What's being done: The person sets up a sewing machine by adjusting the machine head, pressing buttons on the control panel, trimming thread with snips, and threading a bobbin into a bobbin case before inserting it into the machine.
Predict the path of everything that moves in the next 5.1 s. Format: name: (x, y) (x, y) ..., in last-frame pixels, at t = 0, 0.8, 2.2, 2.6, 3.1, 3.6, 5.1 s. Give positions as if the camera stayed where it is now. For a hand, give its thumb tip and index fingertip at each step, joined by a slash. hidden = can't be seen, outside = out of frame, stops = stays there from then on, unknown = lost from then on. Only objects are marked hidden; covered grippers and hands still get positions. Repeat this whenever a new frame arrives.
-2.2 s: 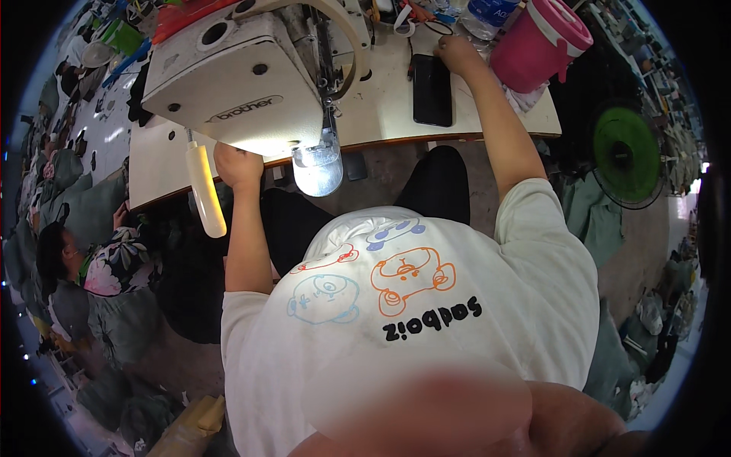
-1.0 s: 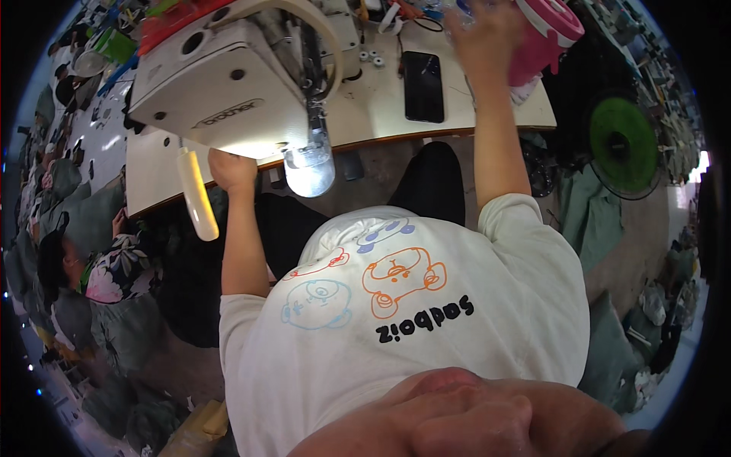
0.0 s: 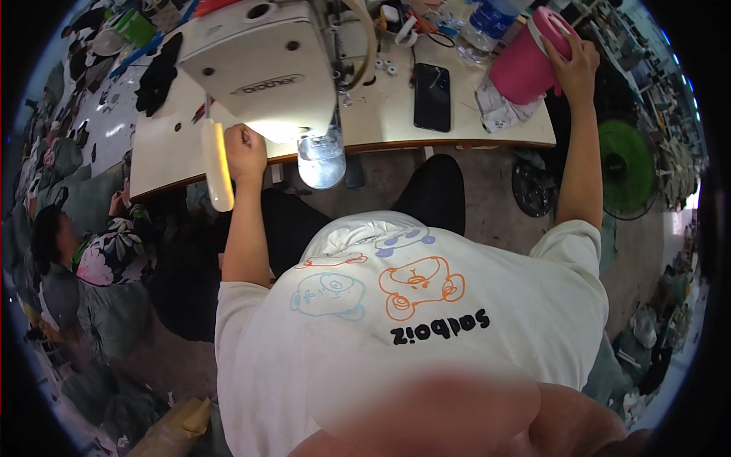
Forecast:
pink insulated jug: (532, 57) (541, 66) (545, 71) stops
left hand: (250, 127)/(247, 132) (244, 136)/(247, 137) (290, 154)/(291, 156) (326, 154)/(306, 147) (317, 148)/(292, 135) (291, 155)/(293, 160) (340, 144)/(348, 119)
right hand: (543, 43)/(562, 34) (545, 47)/(569, 43) (473, 66)/(475, 67) (473, 65)/(475, 67) (466, 67)/(467, 66) (471, 63)/(472, 59) (372, 191)/(361, 194)

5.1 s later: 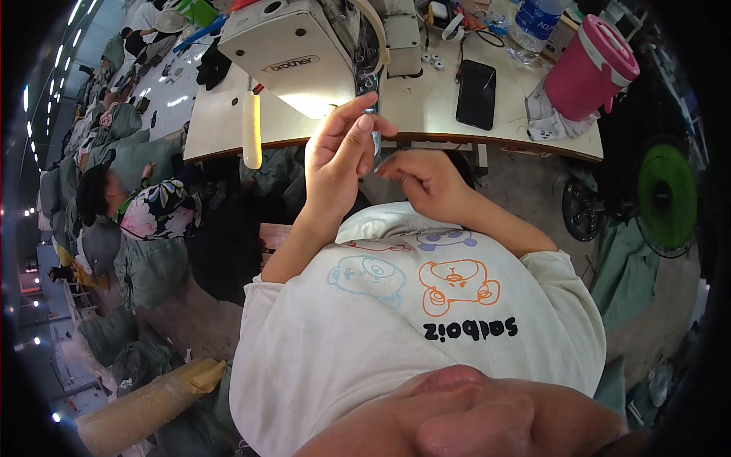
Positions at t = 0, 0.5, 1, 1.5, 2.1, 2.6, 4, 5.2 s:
sewing thread: (378, 163) (392, 134) (422, 148) hidden hidden hidden hidden (382, 151)
left hand: (365, 122)/(376, 101) (413, 233)/(420, 229) (396, 160)/(405, 121) (386, 148)/(391, 145) (363, 156)/(367, 159) (368, 153)/(374, 151) (414, 170)/(425, 145) (400, 221)/(418, 211)
right hand: (399, 174)/(387, 176) (403, 104)/(378, 121) (429, 147)/(442, 175) unknown

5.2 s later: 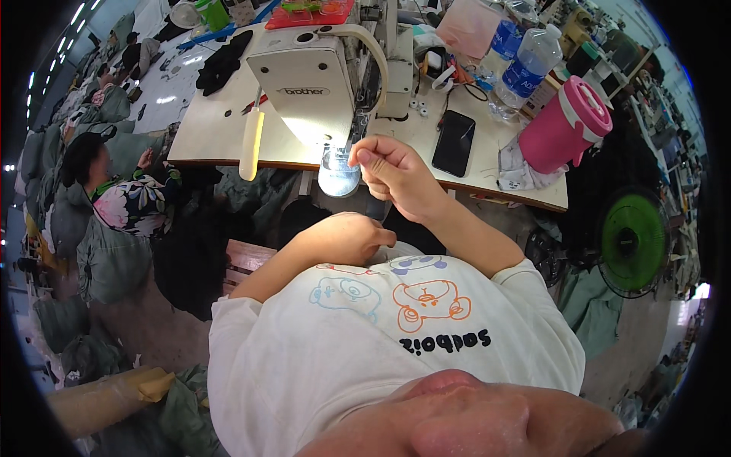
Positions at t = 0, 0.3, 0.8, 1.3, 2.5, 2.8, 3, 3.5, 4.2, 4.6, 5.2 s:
sewing thread: (363, 183) (363, 178) (363, 182) (350, 165) (366, 203) (367, 200) (355, 212) (349, 215) (370, 168) (362, 167) (322, 213)
left hand: (370, 250)/(387, 243) (359, 177)/(376, 160) (350, 153)/(367, 149) (361, 189)/(373, 189) (364, 242)/(375, 235) (362, 228)/(374, 219) (365, 245)/(377, 237) (363, 238)/(365, 233) (373, 209)/(378, 191) (359, 189)/(362, 209) (318, 229)/(309, 241)
right hand: (367, 148)/(357, 161) (370, 171)/(361, 177) (371, 200)/(364, 206) (386, 138)/(355, 144) (372, 216)/(369, 220) (374, 200)/(371, 201) (377, 182)/(377, 176) (357, 159)/(358, 151) (385, 204)/(387, 207) (395, 227)/(396, 223) (351, 224)/(340, 215)

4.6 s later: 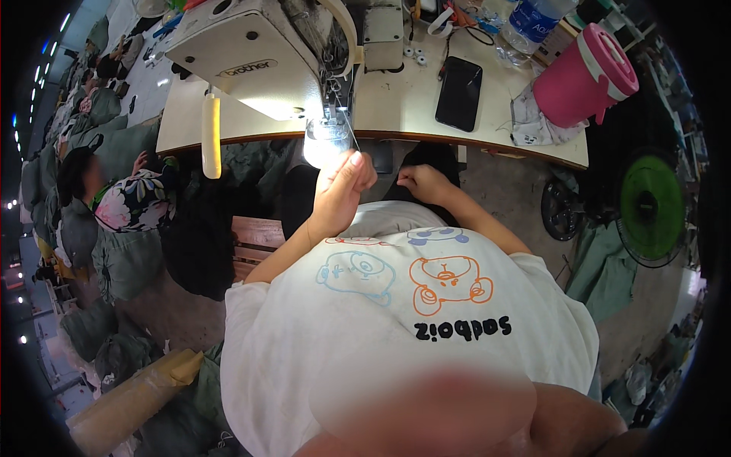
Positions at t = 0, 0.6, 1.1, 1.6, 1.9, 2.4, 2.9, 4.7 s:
red thread snips: (229, 78) (229, 78) (229, 78) (238, 69) (223, 98) (243, 162) (242, 153) hidden
sewing thread: (352, 133) (317, 183) (288, 172) (269, 184) (271, 165) (293, 163) (293, 156) hidden
left hand: (351, 158)/(357, 179) (319, 197)/(311, 212) (217, 194)/(215, 192) (241, 74)/(238, 72) (221, 90)/(224, 83) (253, 167)/(250, 144) (255, 161)/(252, 137) (326, 149)/(328, 139)
right hand: (401, 186)/(402, 182) (346, 198)/(333, 189) (324, 185)/(317, 177) (309, 190)/(292, 184) (310, 167)/(292, 163) (307, 162)/(294, 156) (312, 159)/(299, 152) (484, 41)/(523, 36)

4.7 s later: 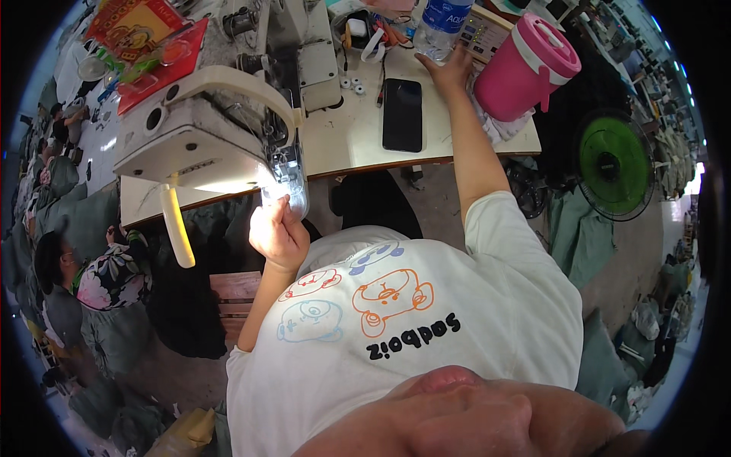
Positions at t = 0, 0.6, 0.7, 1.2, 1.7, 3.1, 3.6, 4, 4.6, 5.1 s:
right hand: (421, 54)/(459, 39) (452, 64)/(465, 47) (452, 63)/(465, 47) (448, 65)/(454, 59) (448, 63)/(467, 48) (458, 62)/(485, 54) (453, 63)/(470, 46) stops

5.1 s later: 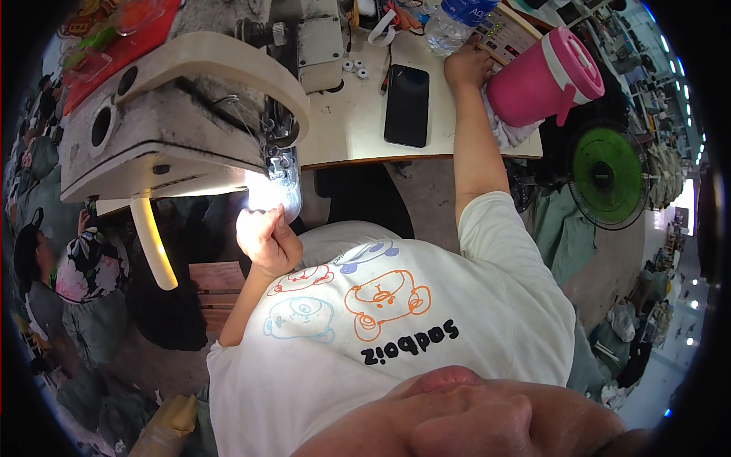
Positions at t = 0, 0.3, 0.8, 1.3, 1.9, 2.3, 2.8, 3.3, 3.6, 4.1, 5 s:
left hand: (276, 214)/(279, 207) (276, 216)/(281, 211) (277, 220)/(282, 214) (275, 213)/(279, 211) (269, 224)/(278, 220) (275, 228)/(283, 218) (280, 228)/(284, 217) (282, 227)/(282, 220) (275, 230)/(283, 215) stops

